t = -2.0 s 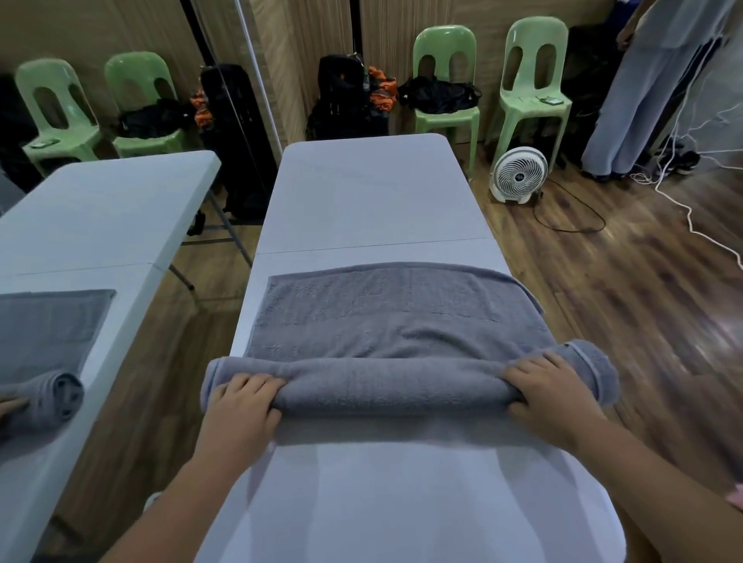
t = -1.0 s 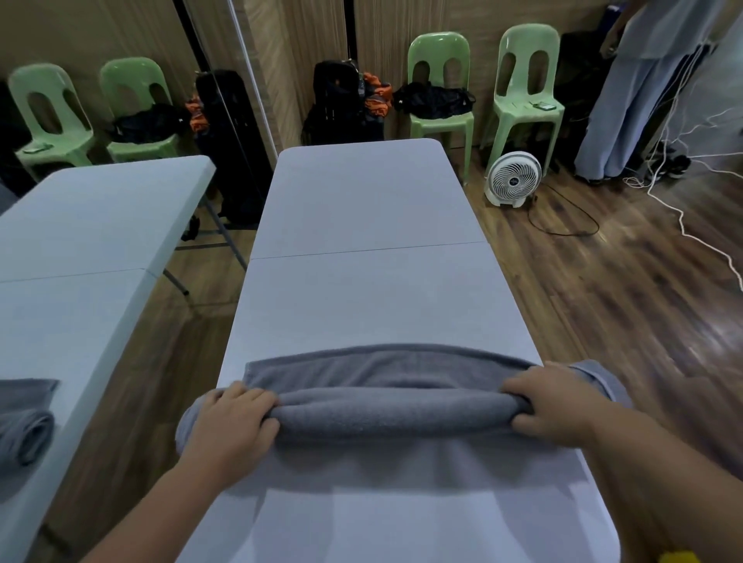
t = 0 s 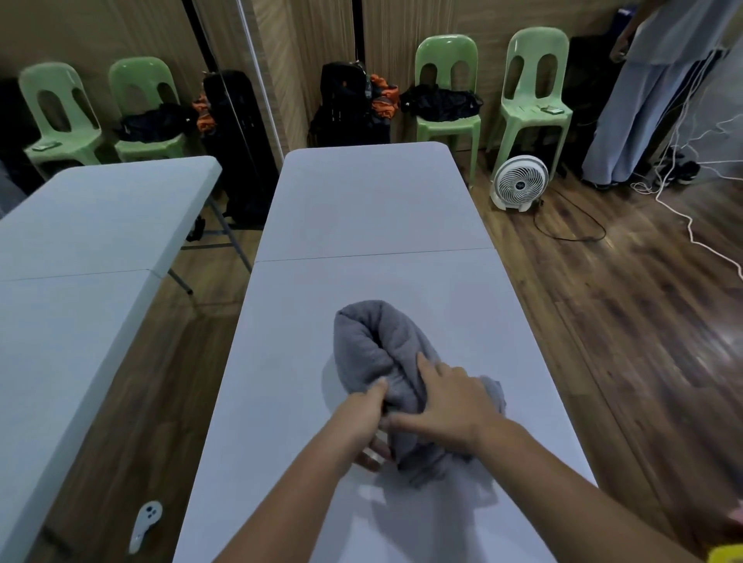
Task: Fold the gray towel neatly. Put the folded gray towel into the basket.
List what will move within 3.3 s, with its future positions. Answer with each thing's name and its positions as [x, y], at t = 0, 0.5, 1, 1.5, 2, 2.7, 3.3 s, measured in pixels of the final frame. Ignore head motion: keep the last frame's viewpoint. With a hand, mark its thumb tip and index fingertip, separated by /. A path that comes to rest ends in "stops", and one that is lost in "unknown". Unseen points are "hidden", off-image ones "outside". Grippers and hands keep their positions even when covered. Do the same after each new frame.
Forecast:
gray towel: [401, 371] [400, 397] [438, 265] outside outside outside outside
left hand: [387, 385]/[400, 418] [354, 443]/[374, 361] [377, 283]/[409, 206] outside outside outside outside
right hand: [387, 424]/[418, 356] [443, 429]/[417, 347] [499, 292]/[484, 206] outside outside outside outside

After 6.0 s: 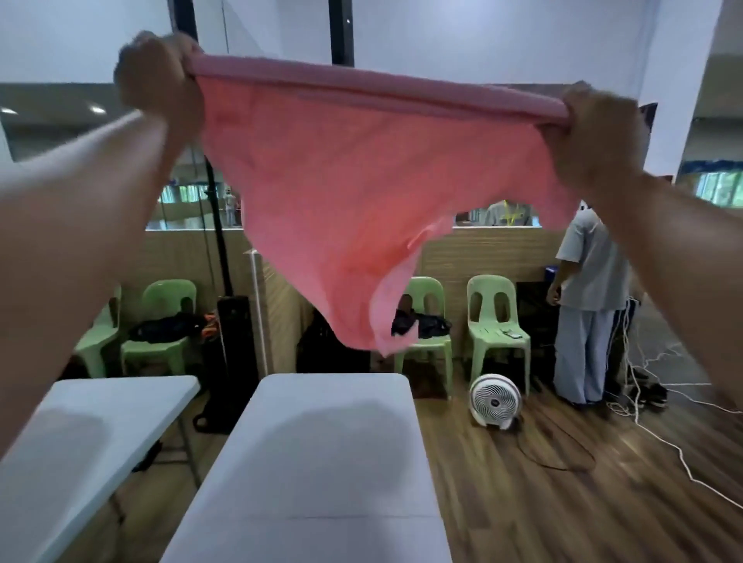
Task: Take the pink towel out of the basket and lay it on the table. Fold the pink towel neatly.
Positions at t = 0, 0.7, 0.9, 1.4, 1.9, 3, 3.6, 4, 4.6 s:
pink towel: [366, 174] [304, 480] [301, 539] outside outside outside outside outside [304, 562]
left hand: [180, 75]/[176, 76] outside outside outside outside outside outside outside outside/[196, 549]
right hand: [549, 118]/[564, 119] outside outside outside outside outside outside outside outside/[442, 552]

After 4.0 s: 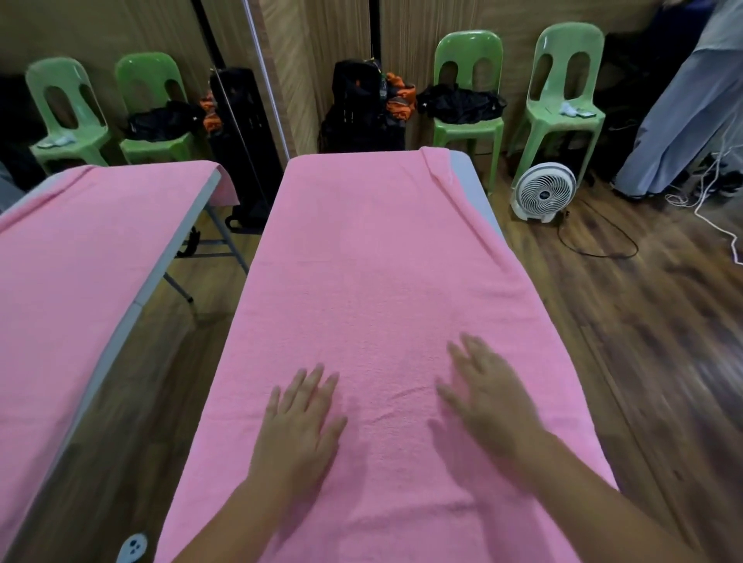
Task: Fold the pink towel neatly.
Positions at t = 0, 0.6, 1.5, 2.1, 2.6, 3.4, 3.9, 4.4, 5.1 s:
pink towel: [377, 337] [375, 320] [386, 445] [368, 435] [380, 396] [374, 381] [377, 408] [377, 381] [372, 382]
left hand: [339, 413]/[332, 373] [271, 338]/[268, 314] outside outside outside outside outside outside outside/[201, 562]
right hand: [443, 378]/[453, 337] [514, 329]/[529, 313] outside outside outside outside outside outside outside

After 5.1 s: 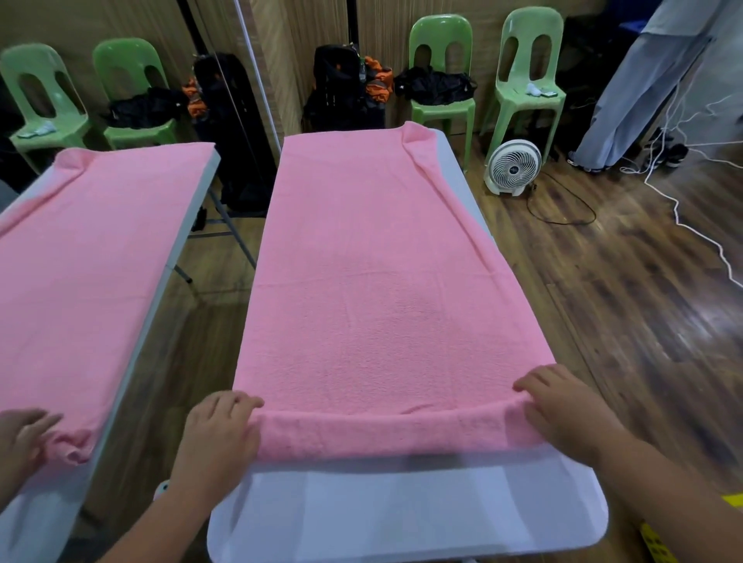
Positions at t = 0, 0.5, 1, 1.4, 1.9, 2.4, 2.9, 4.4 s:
pink towel: [377, 296] [378, 315] [378, 306] [376, 307] [376, 298] [375, 305] [376, 305] [388, 314]
left hand: [257, 440]/[264, 425] [253, 482]/[259, 483] [273, 480]/[285, 445] [271, 436]/[278, 436] [265, 435]/[272, 421] [261, 415]/[266, 413] [263, 435]/[272, 426] [251, 421]/[256, 419]
right hand: [524, 422]/[516, 405] [540, 443]/[551, 451] [516, 458]/[503, 426] [513, 413]/[513, 419] [517, 425]/[505, 414] [510, 385]/[507, 387] [521, 419]/[505, 401] [577, 412]/[563, 388]

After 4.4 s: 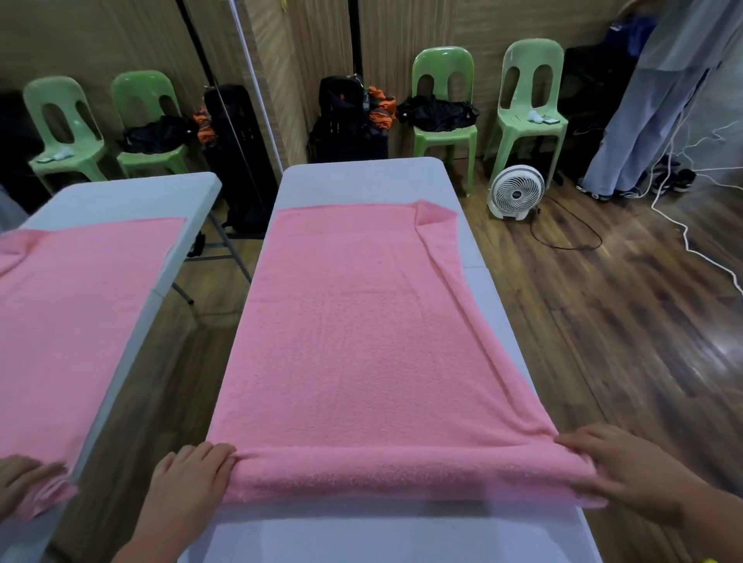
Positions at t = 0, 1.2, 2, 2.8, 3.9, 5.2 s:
pink towel: [371, 354] [367, 318] [378, 294] [370, 296] [376, 312] [375, 382]
left hand: [224, 466]/[230, 464] [341, 375]/[338, 343] [323, 293]/[315, 272] [336, 262]/[330, 243] [358, 338]/[352, 312] outside/[225, 529]
right hand: [570, 471]/[556, 441] [491, 339]/[500, 316] [465, 264]/[479, 251] [394, 260]/[401, 242] [408, 332]/[416, 305] outside/[584, 513]

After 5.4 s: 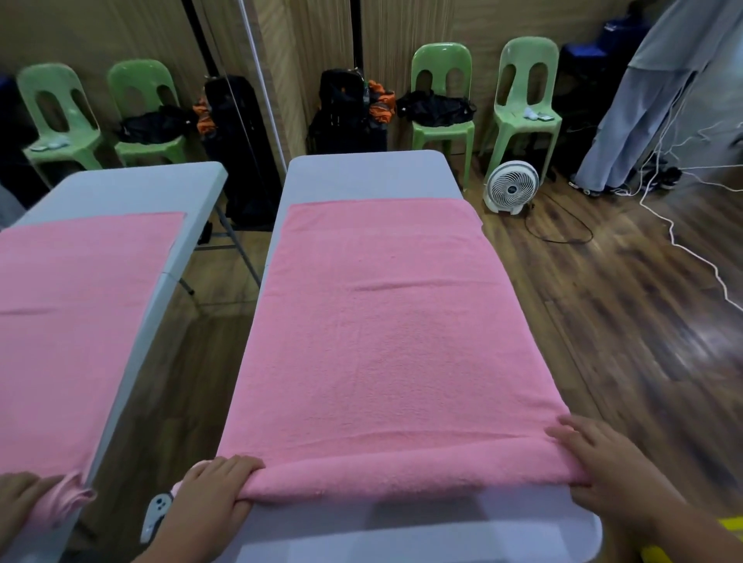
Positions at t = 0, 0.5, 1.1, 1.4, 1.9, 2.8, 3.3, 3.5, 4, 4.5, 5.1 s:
pink towel: [389, 354] [389, 336] [388, 340] [386, 334] [387, 340] [391, 347] [394, 357] [393, 355] [392, 368] [396, 361] [391, 361]
left hand: [240, 510]/[257, 483] [280, 463]/[285, 426] [269, 408]/[266, 403] [278, 443]/[283, 414] [275, 390]/[276, 387] [298, 412]/[293, 393] [292, 388]/[296, 386] [301, 400]/[297, 390] [290, 397]/[291, 389] [292, 415]/[299, 387] [317, 378]/[311, 366]
right hand: [585, 504]/[556, 459] [513, 469]/[500, 422] [518, 406]/[513, 395] [516, 451]/[502, 411] [499, 382]/[495, 374] [498, 416]/[490, 389] [497, 381]/[491, 376] [494, 402]/[491, 380] [508, 388]/[504, 382] [497, 414]/[488, 387] [483, 394]/[482, 363]

